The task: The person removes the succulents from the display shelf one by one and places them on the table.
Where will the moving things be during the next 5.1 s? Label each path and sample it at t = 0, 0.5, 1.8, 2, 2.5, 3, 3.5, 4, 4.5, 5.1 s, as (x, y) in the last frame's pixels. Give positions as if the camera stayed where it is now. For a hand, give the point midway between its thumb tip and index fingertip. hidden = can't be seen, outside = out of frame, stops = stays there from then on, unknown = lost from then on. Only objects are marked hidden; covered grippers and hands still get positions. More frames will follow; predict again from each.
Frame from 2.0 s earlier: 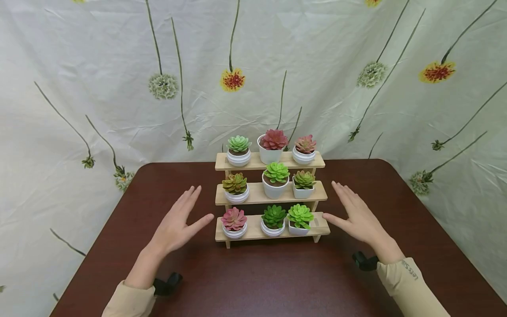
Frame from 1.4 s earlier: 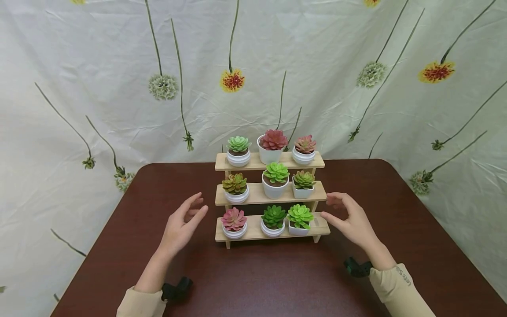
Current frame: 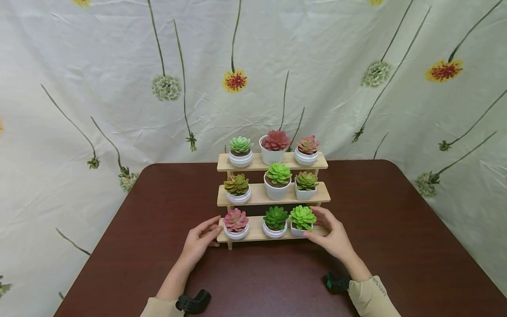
bright green succulent in square white pot: (302, 222) (302, 222) (327, 208) (335, 205) (345, 201) (342, 201) (339, 200) stops
right hand: (297, 220) (298, 222) (321, 211) (329, 209) (338, 206) (334, 203) (330, 203) (331, 199) (338, 188) (326, 185)

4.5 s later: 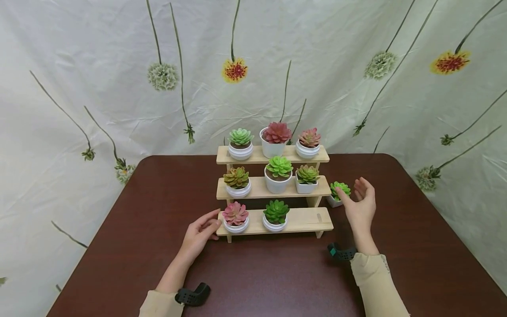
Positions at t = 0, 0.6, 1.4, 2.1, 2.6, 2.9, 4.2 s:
dark green succulent in round white pot: (276, 216) (276, 216) (276, 216) (276, 216) (275, 216) (276, 215) (286, 205)
right hand: (338, 181) (327, 178) (289, 197) (273, 208) (268, 213) (267, 215) (277, 207)

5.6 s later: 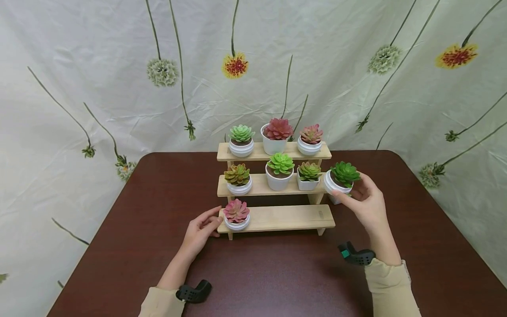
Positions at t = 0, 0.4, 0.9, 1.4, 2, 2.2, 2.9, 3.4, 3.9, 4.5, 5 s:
dark green succulent in round white pot: (341, 179) (357, 176) (367, 178) (370, 182) (368, 190) (366, 193) (364, 196) stops
right hand: (329, 181) (346, 180) (354, 179) (358, 183) (357, 191) (356, 194) (353, 198) (352, 197) (358, 192) (364, 179) (360, 172)

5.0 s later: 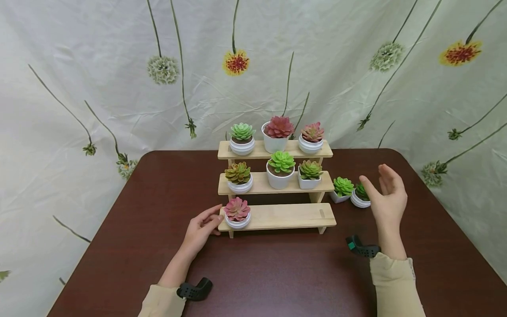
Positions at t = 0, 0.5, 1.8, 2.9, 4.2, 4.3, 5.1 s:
pink succulent in round white pot: (237, 213) (237, 213) (237, 213) (238, 213) (241, 213) (242, 211) (266, 191)
right hand: (362, 170) (344, 171) (280, 195) (239, 215) (235, 214) (236, 213) (260, 194)

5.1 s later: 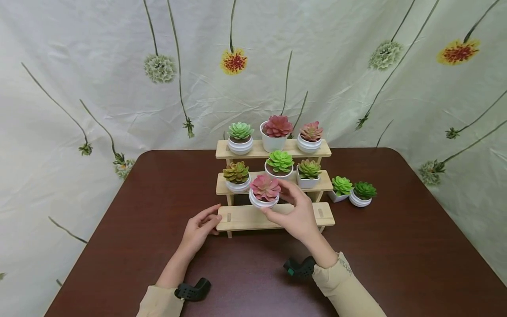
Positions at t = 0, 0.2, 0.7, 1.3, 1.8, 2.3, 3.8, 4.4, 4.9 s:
pink succulent in round white pot: (265, 191) (276, 185) (303, 174) (333, 167) (338, 173) (345, 190) (344, 212) (343, 210) (347, 211)
right hand: (259, 194) (269, 188) (295, 177) (325, 170) (330, 176) (336, 193) (334, 214) (336, 209) (337, 199)

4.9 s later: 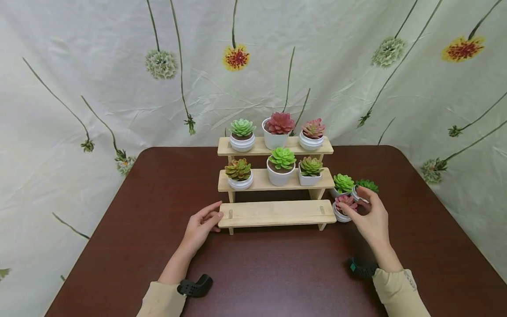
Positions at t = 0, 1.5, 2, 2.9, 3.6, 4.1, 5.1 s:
olive green succulent in square white pot: (311, 171) (310, 170) (309, 171) (308, 178) (271, 208) (244, 233) (237, 243)
right hand: (339, 196) (301, 170) (301, 170) (303, 179) (265, 210) (238, 233) (230, 244)

